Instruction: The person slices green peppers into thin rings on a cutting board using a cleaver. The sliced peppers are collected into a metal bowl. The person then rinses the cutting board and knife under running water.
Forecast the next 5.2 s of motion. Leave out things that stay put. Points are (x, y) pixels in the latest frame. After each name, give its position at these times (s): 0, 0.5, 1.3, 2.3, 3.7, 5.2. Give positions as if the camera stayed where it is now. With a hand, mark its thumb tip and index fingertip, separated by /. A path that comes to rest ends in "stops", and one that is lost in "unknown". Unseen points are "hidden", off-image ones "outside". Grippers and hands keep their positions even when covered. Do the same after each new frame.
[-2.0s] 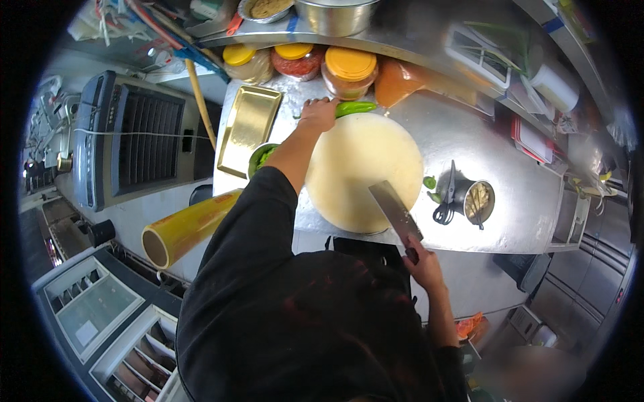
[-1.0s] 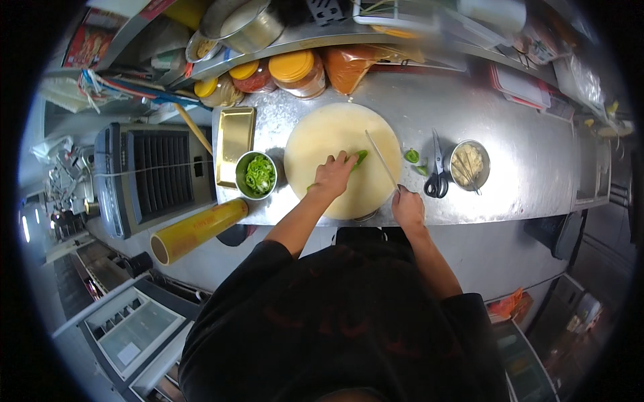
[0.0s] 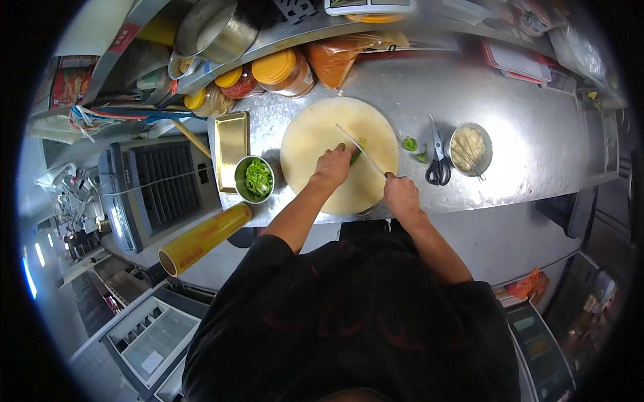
right hand: (387, 183)/(389, 180) (385, 181)/(385, 176) (379, 174)/(378, 168) (376, 174)/(378, 170) (378, 183)/(379, 177) (379, 189)/(380, 183)

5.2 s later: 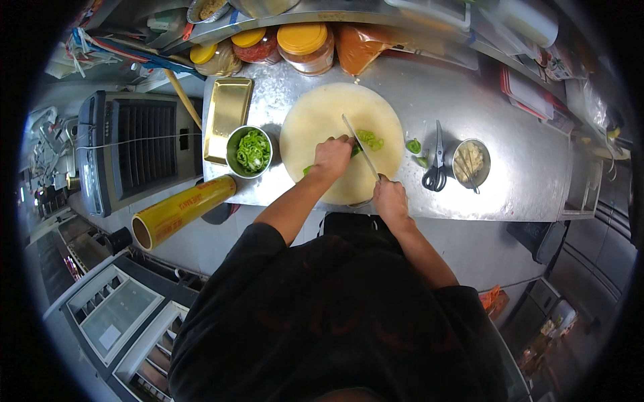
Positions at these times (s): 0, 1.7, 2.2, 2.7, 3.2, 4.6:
steel cleaver: (361, 147) (361, 148) (360, 147) (352, 138) (355, 151) (349, 139)
left hand: (343, 152)/(348, 145) (344, 154)/(349, 148) (345, 156)/(347, 149) (332, 170)/(347, 156) stops
right hand: (377, 184)/(378, 179) (377, 184)/(379, 180) (374, 184)/(376, 180) (370, 174)/(371, 174) (375, 191)/(375, 189) (364, 177)/(366, 176)

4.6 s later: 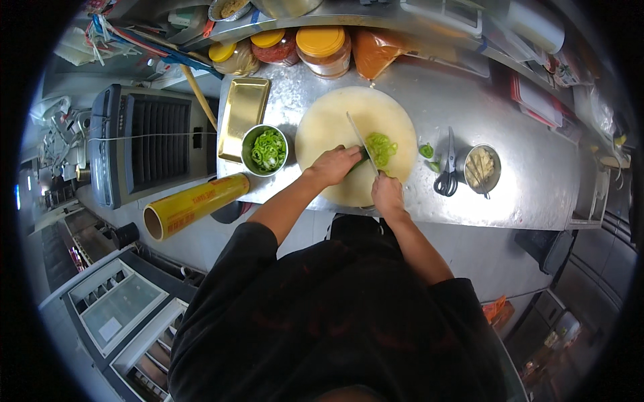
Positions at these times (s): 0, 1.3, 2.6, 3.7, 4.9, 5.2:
steel cleaver: (362, 143) (367, 161) (360, 148) (359, 152) (354, 150) (361, 164)
right hand: (376, 180)/(378, 179) (381, 197)/(383, 196) (374, 185)/(376, 183) (374, 188)/(375, 186) (370, 187)/(373, 184) (377, 201)/(378, 199)

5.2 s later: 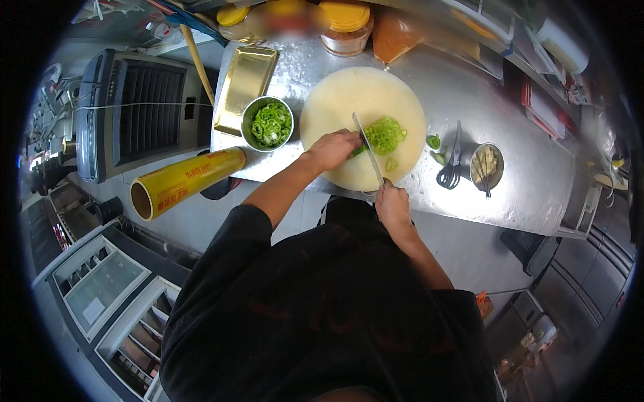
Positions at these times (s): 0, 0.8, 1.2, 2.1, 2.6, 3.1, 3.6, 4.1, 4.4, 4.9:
steel cleaver: (368, 148) (360, 133) (357, 131) (357, 137) (363, 149) (362, 147) (353, 132) (358, 148) (352, 135) (357, 151)
left hand: (348, 157)/(358, 145) (347, 155)/(355, 145) (340, 163)/(350, 148) (340, 155)/(353, 145) (339, 155)/(350, 147) stops
right hand: (381, 187)/(382, 185) (373, 174)/(374, 171) (370, 169)/(371, 167) (373, 177)/(374, 174) (379, 189)/(379, 184) (376, 185)/(377, 180) (368, 170)/(369, 168) (375, 187)/(376, 184) (366, 171)/(367, 169) (373, 190)/(375, 185)

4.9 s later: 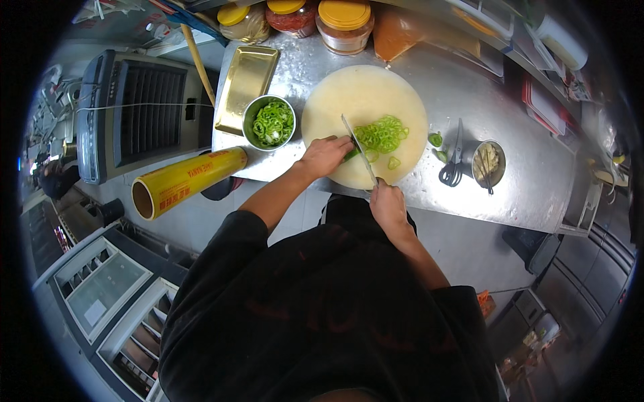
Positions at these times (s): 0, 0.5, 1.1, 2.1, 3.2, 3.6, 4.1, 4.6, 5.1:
steel cleaver: (359, 149) (356, 145) (352, 139) (356, 152) (345, 136) (351, 161) (373, 139) (366, 149) (353, 136)
long green pepper: (342, 155) (342, 155) (342, 155) (342, 157) (338, 156) (322, 151) (354, 153) (352, 149) (349, 150)
left hand: (341, 159)/(349, 148) (339, 159)/(347, 149) (339, 161)/(345, 151) (341, 162)/(347, 151) (337, 162)/(342, 152) (318, 163)/(320, 147) (345, 165)/(348, 149) (344, 156)/(352, 142) (342, 160)/(349, 145)
right hand: (375, 188)/(377, 183) (371, 182)/(372, 178) (366, 176)/(368, 174) (371, 191)/(371, 187) (360, 174)/(361, 170) (369, 192)/(372, 189) (392, 172)/(395, 171) (396, 187)/(393, 185) (376, 171)/(376, 169)

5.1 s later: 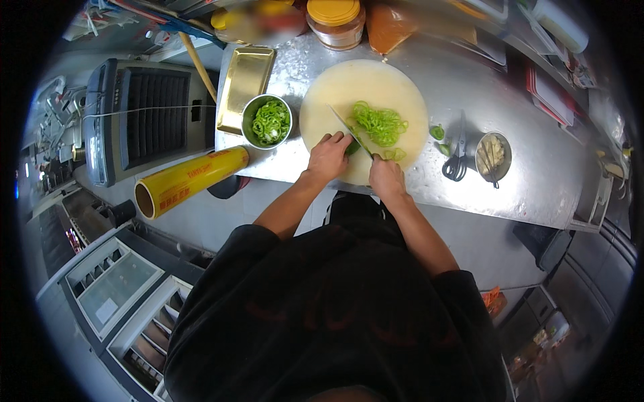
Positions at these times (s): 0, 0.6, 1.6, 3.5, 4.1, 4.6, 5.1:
steel cleaver: (352, 132) (357, 139) (347, 131) (346, 132) (350, 140) (356, 150) (344, 132)
right hand: (376, 166)/(376, 164) (387, 177)/(386, 176) (374, 165)/(373, 160) (369, 168)/(370, 163) (373, 175)/(373, 170) (379, 187)/(379, 182) (366, 168)/(367, 165)

